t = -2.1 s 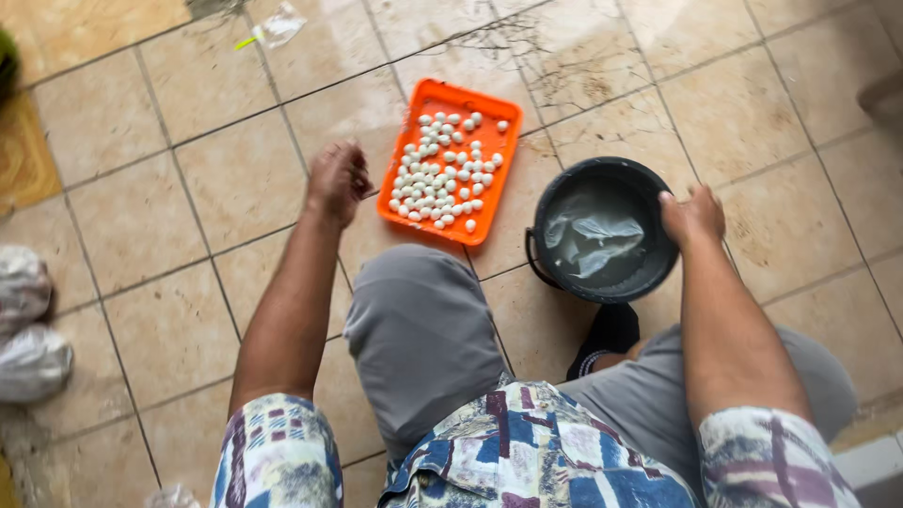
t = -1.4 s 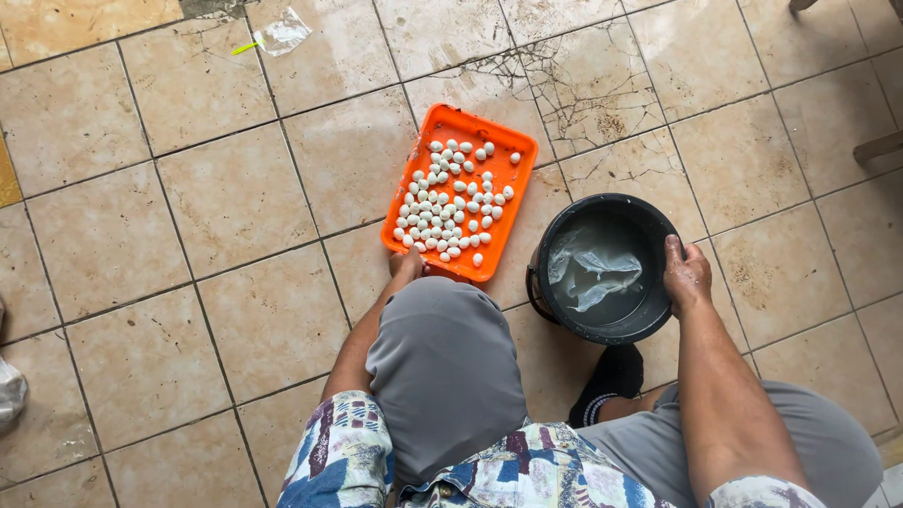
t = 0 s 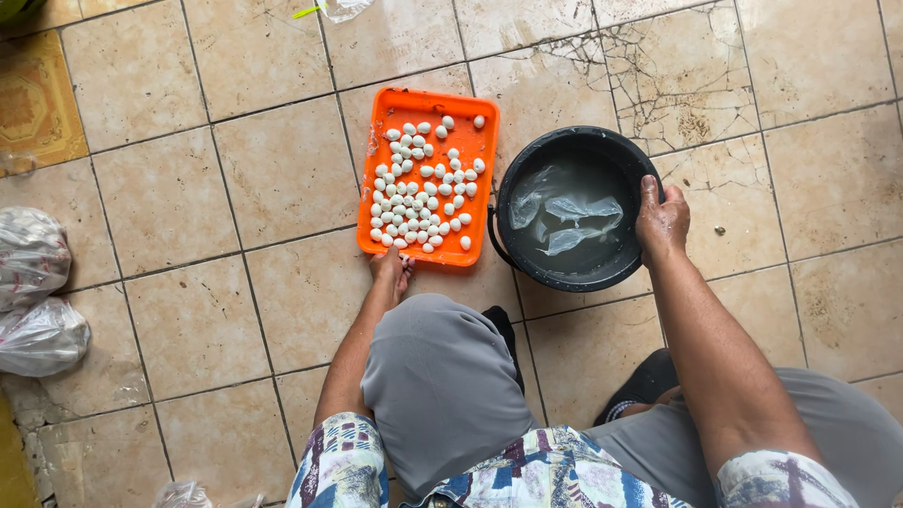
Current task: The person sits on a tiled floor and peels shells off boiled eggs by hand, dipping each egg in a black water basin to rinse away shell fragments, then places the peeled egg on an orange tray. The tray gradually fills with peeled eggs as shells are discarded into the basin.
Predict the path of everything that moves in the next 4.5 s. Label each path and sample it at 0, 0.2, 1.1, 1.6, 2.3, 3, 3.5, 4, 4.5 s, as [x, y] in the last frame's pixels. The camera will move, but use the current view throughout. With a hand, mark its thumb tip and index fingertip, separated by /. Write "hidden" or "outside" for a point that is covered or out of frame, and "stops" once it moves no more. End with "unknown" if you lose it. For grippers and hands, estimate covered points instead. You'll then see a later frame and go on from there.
orange tray of peeled eggs: [429, 178] [436, 174] [486, 131] [507, 108] stops
black water bucket: [578, 209] [579, 209] [650, 149] [656, 141] stops
left hand: [396, 240]/[399, 245] [403, 237]/[405, 240] [452, 189]/[458, 201] [467, 179]/[469, 189] [440, 180]/[439, 159] [400, 380]/[401, 379] [435, 361]/[435, 359] [434, 356]/[434, 354] [446, 318]/[444, 316]
right hand: [644, 180]/[646, 198] [640, 187]/[647, 198] [715, 138]/[718, 154] [719, 125]/[722, 142] [732, 355]/[741, 348] [601, 341]/[607, 344] [598, 340]/[604, 344] [596, 333]/[601, 339] [625, 308]/[631, 316]

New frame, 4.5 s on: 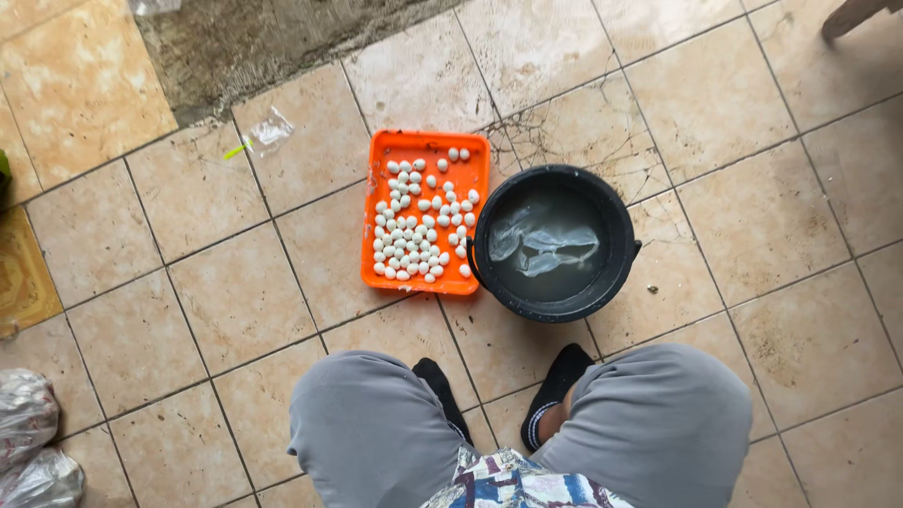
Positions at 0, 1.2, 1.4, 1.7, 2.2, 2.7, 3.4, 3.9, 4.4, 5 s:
orange tray of peeled eggs: [425, 212] [426, 216] [427, 211] [426, 213] [365, 248] [198, 334] [124, 369] [143, 371] stops
small boiled quail egg: hidden hidden [633, 217] [624, 238] [651, 237] [684, 238] [607, 219] [610, 216] [557, 255] [520, 261]
left hand: [406, 414]/[406, 411] [387, 244]/[378, 231] [373, 265]/[381, 275] [386, 264]/[384, 261] [325, 310]/[324, 308] [204, 393]/[208, 374] [151, 401]/[174, 394] [485, 249]/[482, 225] [553, 265]/[556, 242] [513, 257]/[521, 243]
right hand: [578, 376]/[587, 382] [610, 223]/[594, 223] [644, 196]/[634, 201] [633, 215]/[621, 218] [655, 215]/[651, 219] [691, 218]/[684, 228] [601, 221]/[595, 208] [595, 228]/[599, 212] [564, 258]/[562, 250] [534, 259]/[524, 254]

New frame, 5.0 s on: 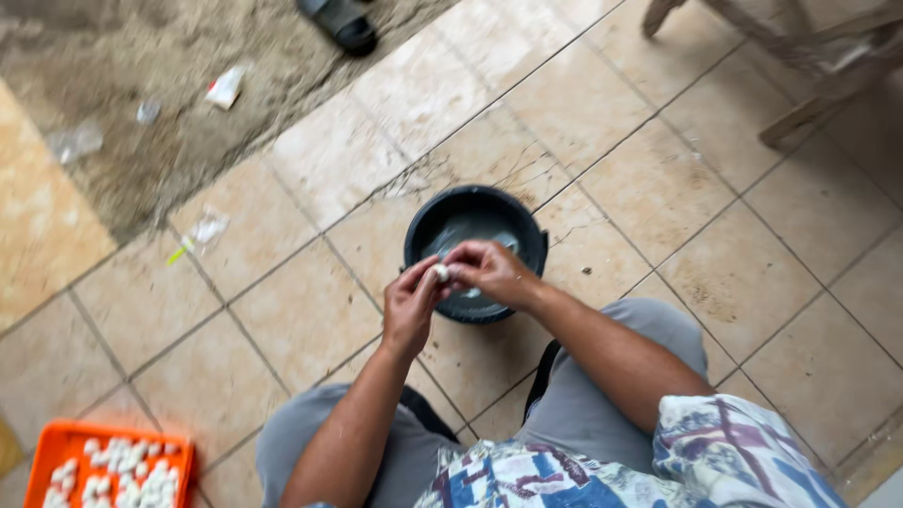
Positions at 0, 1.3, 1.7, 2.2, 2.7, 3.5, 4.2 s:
small boiled quail egg: [440, 272] [461, 276] [454, 276] [455, 272] [455, 273] [464, 270] [456, 271]
left hand: [433, 271]/[439, 258] [456, 277]/[461, 264] [444, 271]/[456, 259] [458, 281]/[452, 257] [463, 284]/[452, 258] [461, 277]/[454, 248] [457, 269]/[461, 260]
right hand: [449, 267]/[441, 266] [470, 266]/[469, 258] [497, 239]/[484, 241] [465, 268]/[460, 258] [465, 267]/[460, 257] [473, 260]/[472, 246] [479, 253]/[476, 243]

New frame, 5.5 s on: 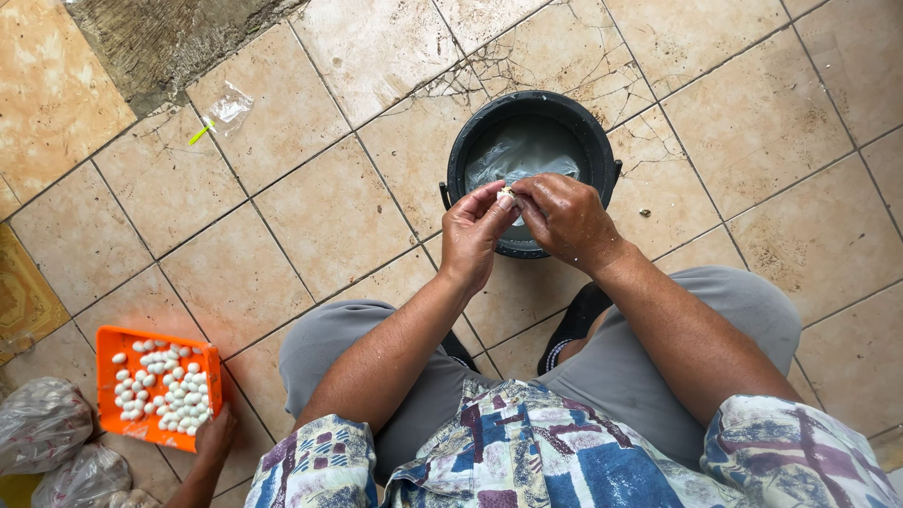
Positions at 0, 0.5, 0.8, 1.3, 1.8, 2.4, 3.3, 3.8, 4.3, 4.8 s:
small boiled quail egg: [505, 196] [502, 200] [505, 202] [501, 203] [413, 191] [433, 201] [463, 215] stops
left hand: [504, 201]/[505, 185] [506, 202]/[502, 192] [508, 204]/[508, 188] [497, 199]/[511, 185] [400, 168]/[413, 149] [426, 168]/[447, 167] [461, 182]/[472, 182] [458, 183]/[469, 184] [457, 186]/[469, 187] [465, 187]/[477, 187]
right hand: [518, 200]/[518, 189] [517, 207]/[511, 187] [523, 198]/[523, 189] [540, 193]/[534, 183] [545, 215]/[537, 210] [516, 194]/[515, 190] [499, 237]/[500, 229] [498, 238]/[500, 230] [485, 227]/[490, 225] [483, 232]/[484, 227]

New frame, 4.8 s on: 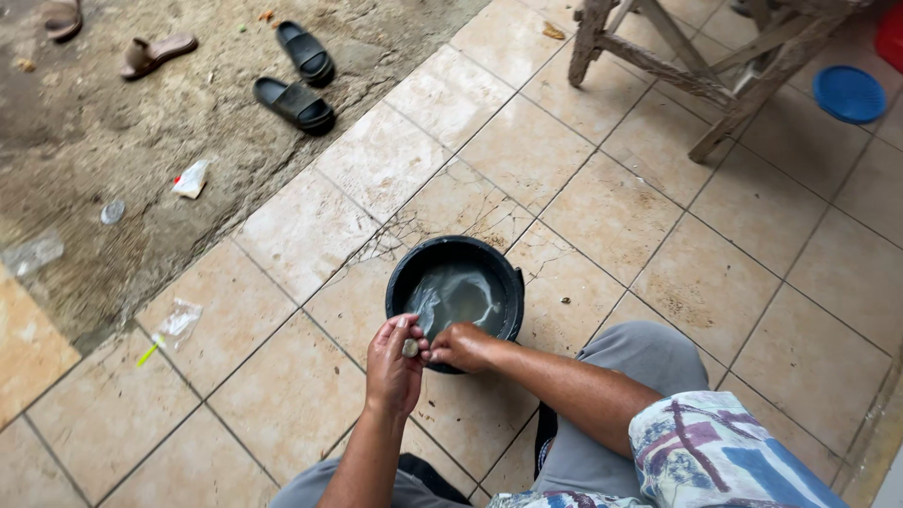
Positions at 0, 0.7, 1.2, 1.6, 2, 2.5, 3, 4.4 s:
small boiled quail egg: hidden hidden hidden [450, 299] [439, 309] [445, 314] [445, 318] [449, 323]
left hand: [403, 320]/[414, 317] [402, 316]/[413, 314] [403, 317]/[414, 315] [443, 318]/[437, 296] [442, 322]/[435, 300] [451, 324]/[441, 306] [445, 326]/[448, 303] [448, 333]/[453, 312]
right hand: [435, 357]/[435, 352] [444, 352]/[440, 348] [440, 340]/[437, 339] [461, 297]/[453, 289] [453, 314]/[451, 304] [453, 310]/[453, 301] [467, 291]/[460, 288] [468, 295]/[462, 291]

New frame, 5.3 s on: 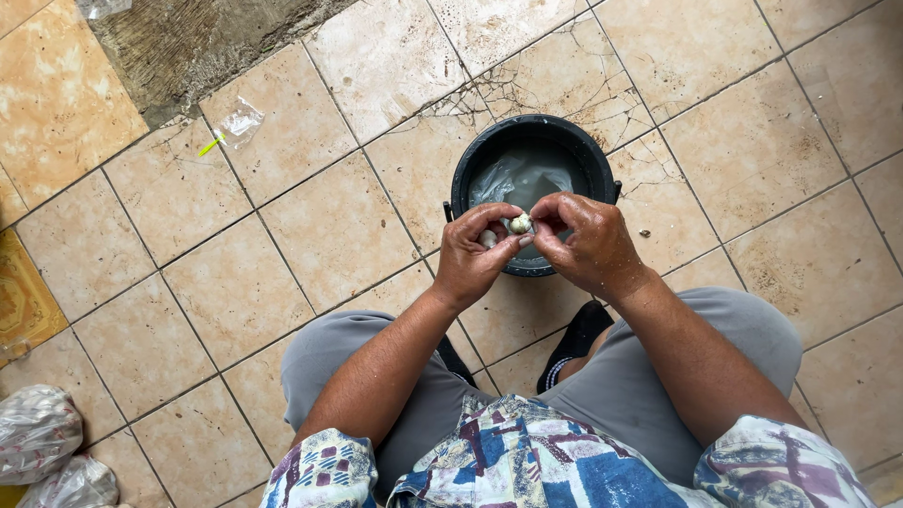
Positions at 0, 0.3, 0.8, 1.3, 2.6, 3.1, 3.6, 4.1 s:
small boiled quail egg: [488, 238] [489, 239] [491, 239] [491, 241] [496, 255] stops
left hand: [528, 241]/[521, 216] [511, 224]/[524, 206] [524, 234]/[526, 210] [528, 239]/[530, 213] [510, 218]/[531, 217] [505, 214]/[524, 203] [513, 224]/[525, 215] [504, 217]/[524, 195]
right hand: [536, 223]/[536, 216] [557, 208]/[553, 201] [538, 222]/[534, 211] [540, 223]/[535, 210] [549, 219]/[544, 214] [526, 224]/[528, 213] [536, 218]/[535, 211] [568, 193]/[552, 189]

